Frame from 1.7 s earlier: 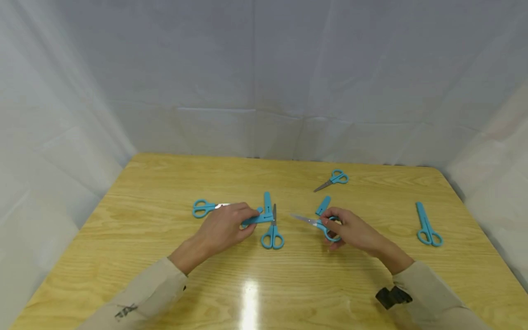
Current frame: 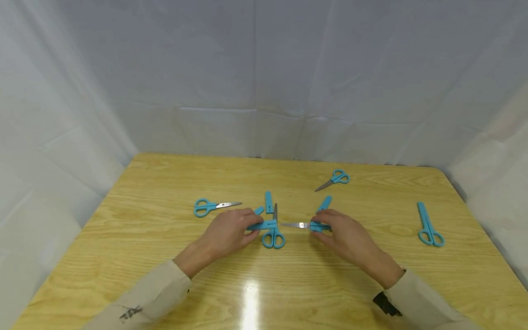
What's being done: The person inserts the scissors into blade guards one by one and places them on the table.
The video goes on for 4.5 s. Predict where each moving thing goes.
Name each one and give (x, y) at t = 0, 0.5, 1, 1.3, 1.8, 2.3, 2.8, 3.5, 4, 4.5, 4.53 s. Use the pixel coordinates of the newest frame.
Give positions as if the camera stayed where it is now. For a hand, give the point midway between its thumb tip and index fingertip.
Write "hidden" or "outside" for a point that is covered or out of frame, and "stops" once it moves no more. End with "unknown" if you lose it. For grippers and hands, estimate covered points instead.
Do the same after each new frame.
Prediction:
blue-handled scissors: (311, 225) (307, 228) (308, 229) (308, 230) (300, 231) (296, 231) (293, 231) (286, 236) (289, 235) (318, 225) (322, 225)
blue blade guard: (262, 225) (263, 226) (264, 228) (264, 229) (271, 233) (273, 232) (276, 231) (273, 234) (276, 233) (302, 218) (305, 217)
left hand: (255, 225) (255, 227) (256, 229) (257, 230) (263, 234) (265, 232) (265, 233) (263, 234) (268, 233) (279, 221) (279, 221)
right hand: (303, 226) (300, 228) (301, 228) (301, 229) (293, 229) (290, 230) (286, 229) (282, 238) (288, 238) (314, 230) (314, 230)

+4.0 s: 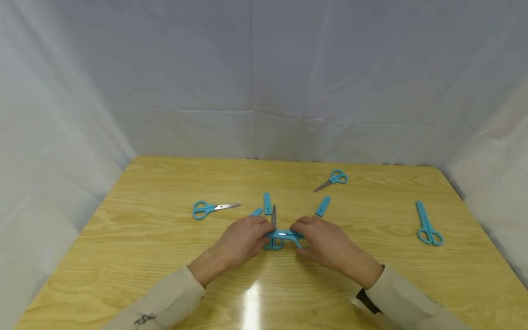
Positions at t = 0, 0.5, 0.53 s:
blue-handled scissors: (287, 236) (317, 225) (320, 225)
blue blade guard: (275, 234) (300, 218) (303, 217)
left hand: (266, 234) (277, 222) (277, 222)
right hand: (286, 239) (312, 230) (312, 230)

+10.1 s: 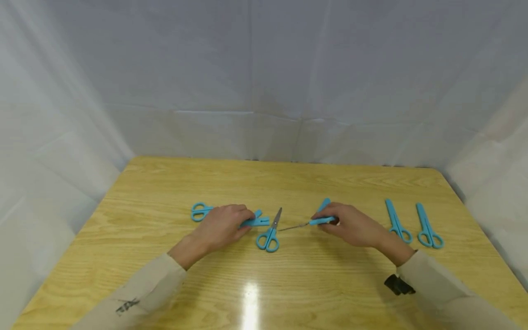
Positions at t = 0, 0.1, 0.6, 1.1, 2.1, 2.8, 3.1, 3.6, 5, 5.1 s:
blue-handled scissors: (311, 223) (311, 220) (312, 209) (311, 213) (297, 224) (293, 228) (292, 230) (294, 234) (288, 237) (288, 236)
blue blade guard: (256, 222) (256, 222) (256, 221) (258, 217) (267, 225) (268, 228) (268, 230) (270, 233) (276, 237) (276, 237)
left hand: (247, 223) (246, 223) (247, 222) (249, 219) (257, 227) (259, 229) (258, 231) (260, 233) (261, 240) (261, 240)
right hand: (309, 224) (312, 226) (313, 214) (310, 212) (296, 221) (291, 222) (291, 226) (293, 232) (288, 239) (288, 239)

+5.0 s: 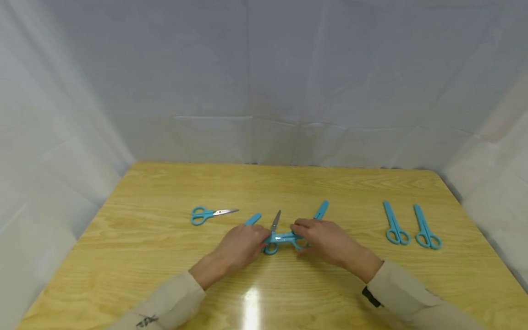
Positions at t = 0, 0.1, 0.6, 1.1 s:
left hand: (261, 242) (261, 242) (265, 242) (271, 233)

